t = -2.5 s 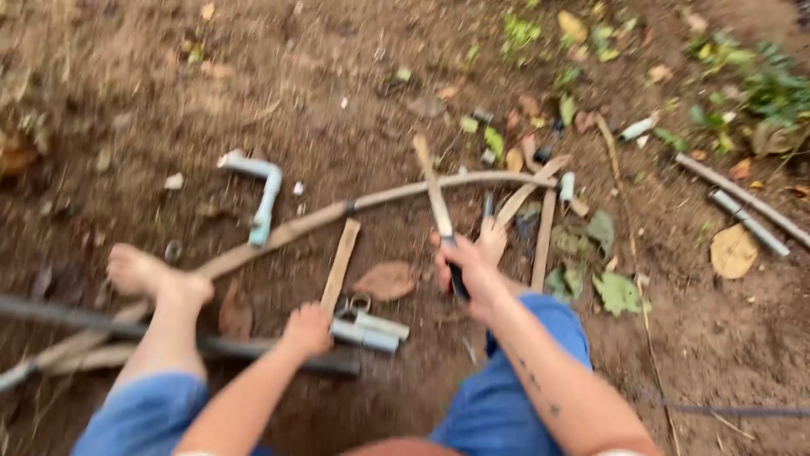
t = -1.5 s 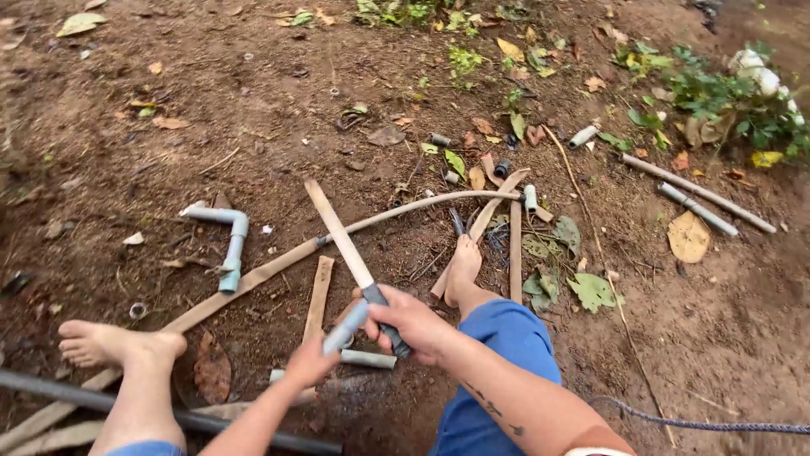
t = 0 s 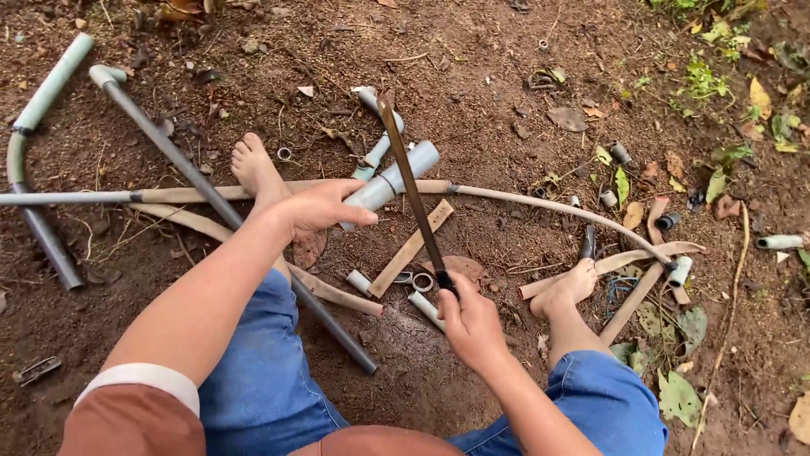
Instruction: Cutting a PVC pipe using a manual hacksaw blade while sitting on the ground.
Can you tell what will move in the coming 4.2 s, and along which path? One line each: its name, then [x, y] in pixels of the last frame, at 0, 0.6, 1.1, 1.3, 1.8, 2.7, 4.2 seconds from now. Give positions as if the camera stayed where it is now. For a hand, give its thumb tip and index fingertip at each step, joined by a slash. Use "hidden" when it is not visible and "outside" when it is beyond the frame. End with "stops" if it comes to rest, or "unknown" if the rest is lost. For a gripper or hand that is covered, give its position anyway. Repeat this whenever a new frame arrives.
hacksaw blade with black handle: [414, 193] [400, 193] [397, 203] [393, 203] [361, 180] [362, 204] [376, 198]
short thick blue-gray PVC pipe: [390, 184] [392, 187] [387, 196] [388, 197] [379, 194] [357, 176] [379, 185]
left hand: [373, 220]/[375, 200] [373, 229]/[372, 202] [366, 230]/[373, 210] [361, 233]/[370, 216] [356, 233]/[357, 209] [323, 209]/[321, 199] [346, 215]/[343, 199]
right hand: [444, 293]/[436, 272] [437, 296]/[430, 269] [433, 300]/[425, 274] [430, 301]/[424, 275] [406, 266]/[405, 258] [400, 282]/[402, 265] [396, 263]/[397, 256]

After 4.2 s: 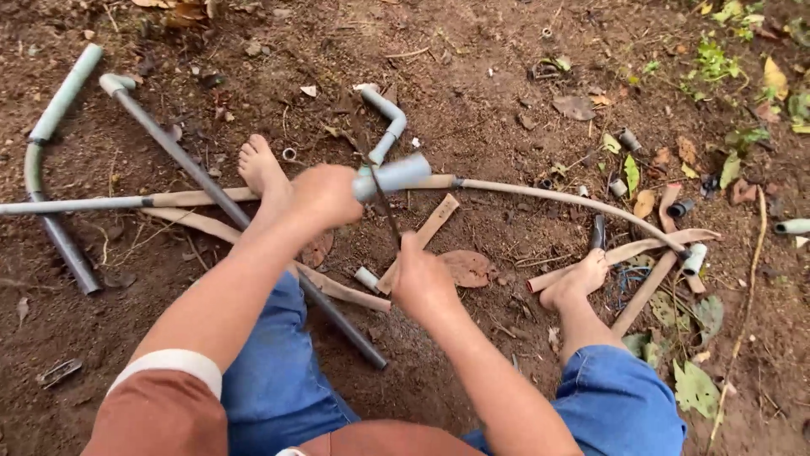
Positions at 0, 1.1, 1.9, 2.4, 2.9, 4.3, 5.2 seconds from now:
hacksaw blade with black handle: [380, 193] [355, 191] [368, 207] [373, 200] [420, 162] [413, 166] [406, 169]
short thick blue-gray PVC pipe: [383, 180] [353, 169] [362, 174] [364, 162] [367, 161] [357, 170] [384, 191]
left hand: [352, 211]/[348, 195] [322, 202]/[316, 181] [323, 200]/[324, 200] [329, 197]/[323, 191] [339, 183]/[331, 177] [356, 202]/[357, 207] [368, 225]/[368, 195]
right hand: [402, 257]/[403, 250] [385, 284]/[401, 255] [396, 279]/[403, 275] [409, 284]/[412, 267] [437, 276]/[428, 265] [424, 272]/[410, 268] [431, 270]/[410, 270]

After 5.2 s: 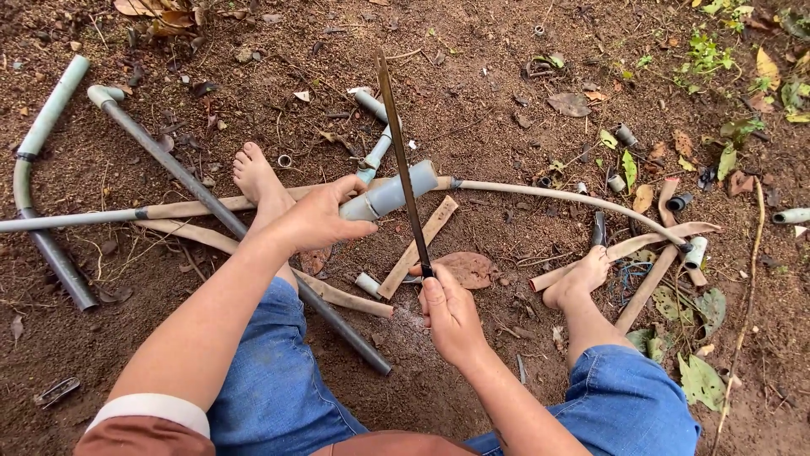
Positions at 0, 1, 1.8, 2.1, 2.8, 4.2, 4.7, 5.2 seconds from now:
hacksaw blade with black handle: [405, 175] [384, 215] [378, 205] [369, 209] [375, 207] [378, 208] [366, 200] [364, 210]
short thick blue-gray PVC pipe: [383, 198] [391, 198] [381, 190] [375, 191] [380, 188] [380, 174] [370, 174] [365, 168]
left hand: [368, 233]/[368, 202] [355, 221]/[356, 213] [351, 220]/[352, 215] [343, 219]/[344, 210] [330, 198]/[312, 192] [347, 206]/[346, 195] [338, 202]/[337, 186] [333, 196]/[330, 186]
right hand: [432, 277]/[411, 277] [404, 261]/[384, 280] [406, 267]/[393, 291] [408, 273]/[397, 301] [405, 265]/[391, 292] [402, 258]/[386, 278] [398, 274]/[383, 291] [399, 281]/[381, 296]

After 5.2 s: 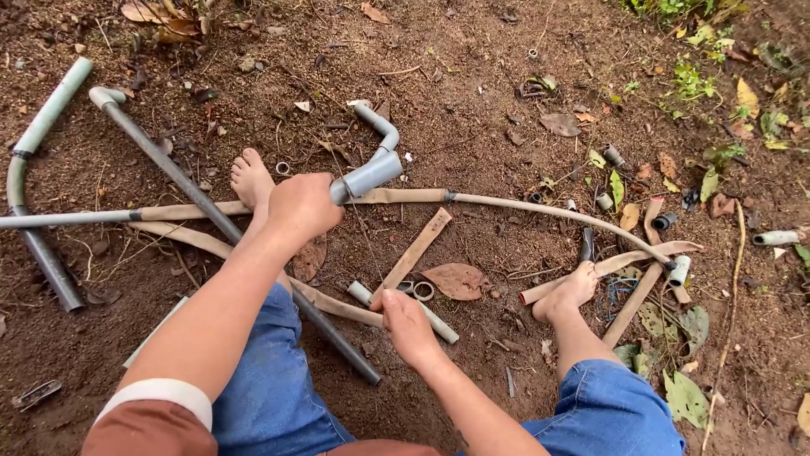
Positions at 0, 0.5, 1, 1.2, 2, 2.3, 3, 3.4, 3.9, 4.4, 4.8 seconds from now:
hacksaw blade with black handle: [358, 222] [422, 155] [382, 201] [405, 211] [413, 248] [469, 243] [474, 231] [466, 244] [446, 256] [438, 271] [442, 261]
short thick blue-gray PVC pipe: [361, 181] [394, 211] [417, 227] [436, 252] [454, 236] [464, 223] [432, 246] [455, 232] [450, 236] [459, 233] [468, 228]
left hand: [328, 208]/[326, 198] [350, 217]/[336, 194] [266, 161]/[255, 159] [415, 247]/[395, 267] [405, 265]/[406, 284] [420, 291]/[409, 307] [419, 278]/[416, 301] [413, 287]/[401, 312] [400, 302]/[386, 325] [387, 320]/[395, 316] [392, 310]/[391, 293]
right hand: [391, 292]/[372, 306] [421, 250]/[429, 226] [404, 270]/[409, 239] [442, 272]/[450, 234] [470, 284]/[486, 263] [473, 279]/[490, 259] [460, 292]/[472, 269] [463, 292]/[475, 270] [461, 290]/[475, 271] [479, 289]/[478, 274] [487, 285]/[487, 269]

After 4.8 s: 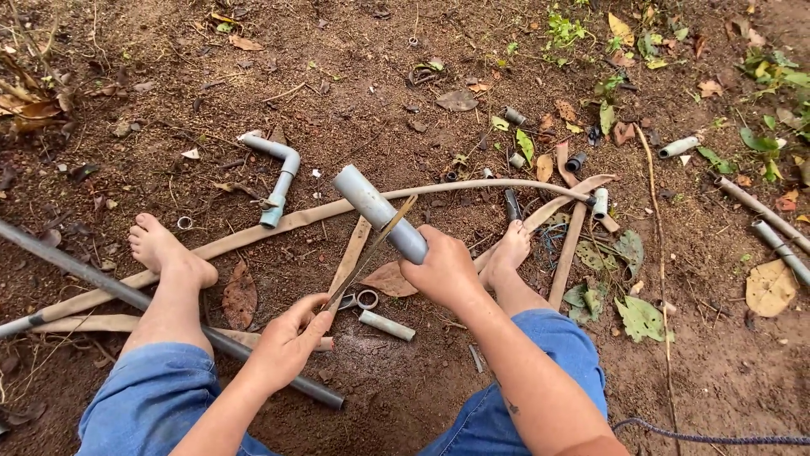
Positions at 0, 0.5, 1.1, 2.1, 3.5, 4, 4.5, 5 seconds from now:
hacksaw blade with black handle: [370, 253] [379, 247] [386, 239] [396, 229] [393, 200] [394, 204] [407, 217] [394, 229]
short thick blue-gray PVC pipe: [382, 215] [396, 207] [402, 206] [390, 215] [352, 250] [355, 254] [400, 211] [382, 224]
left hand: [328, 317]/[329, 300] [324, 320]/[331, 301] [325, 310]/[333, 314] [329, 312]/[334, 315] [338, 284]/[332, 311] [339, 282]/[342, 314] [338, 292]/[339, 306] [330, 299]/[329, 325]
right hand: [414, 265]/[412, 250] [421, 260]/[421, 242] [419, 256]/[427, 242] [416, 264]/[419, 249] [388, 285]/[390, 270] [390, 290]/[391, 269] [414, 263]/[429, 242] [407, 277]/[408, 257]

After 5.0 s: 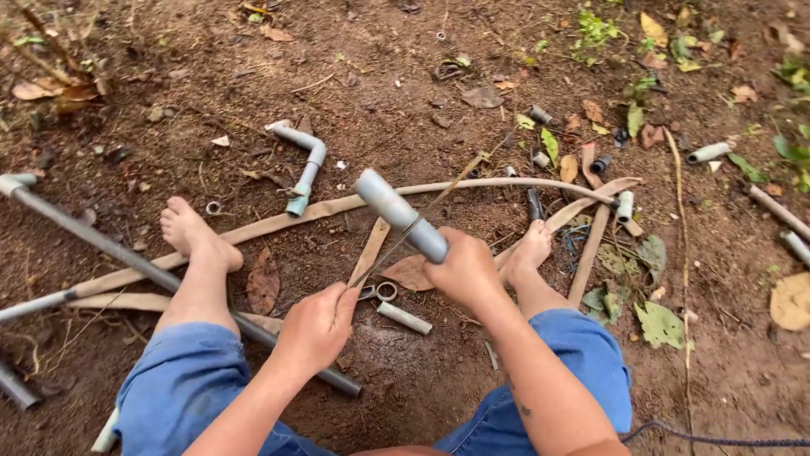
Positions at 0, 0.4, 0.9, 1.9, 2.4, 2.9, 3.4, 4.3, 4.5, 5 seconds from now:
hacksaw blade with black handle: [415, 223] [414, 224] [377, 234] [419, 221] [374, 259] [412, 229] [422, 228] [345, 142] [397, 185] [400, 205]
short thick blue-gray PVC pipe: [402, 218] [374, 243] [376, 225] [398, 227] [365, 255] [393, 233] [402, 224] [427, 256] [392, 267] [383, 262]
left hand: [351, 290]/[347, 315] [353, 293]/[344, 317] [330, 299]/[327, 320] [353, 297]/[348, 318] [356, 292]/[351, 323] [354, 297]/[353, 317] [355, 289]/[350, 287] [347, 251]/[334, 234] [375, 271]/[365, 251] [372, 277]/[375, 263]
right hand: [426, 272]/[426, 252] [414, 287]/[412, 272] [410, 280]/[414, 266] [426, 280]/[426, 264] [414, 294]/[407, 281] [426, 279]/[424, 269] [417, 282]/[426, 268] [383, 296]/[382, 277] [371, 325]/[365, 308] [370, 307]/[366, 297]

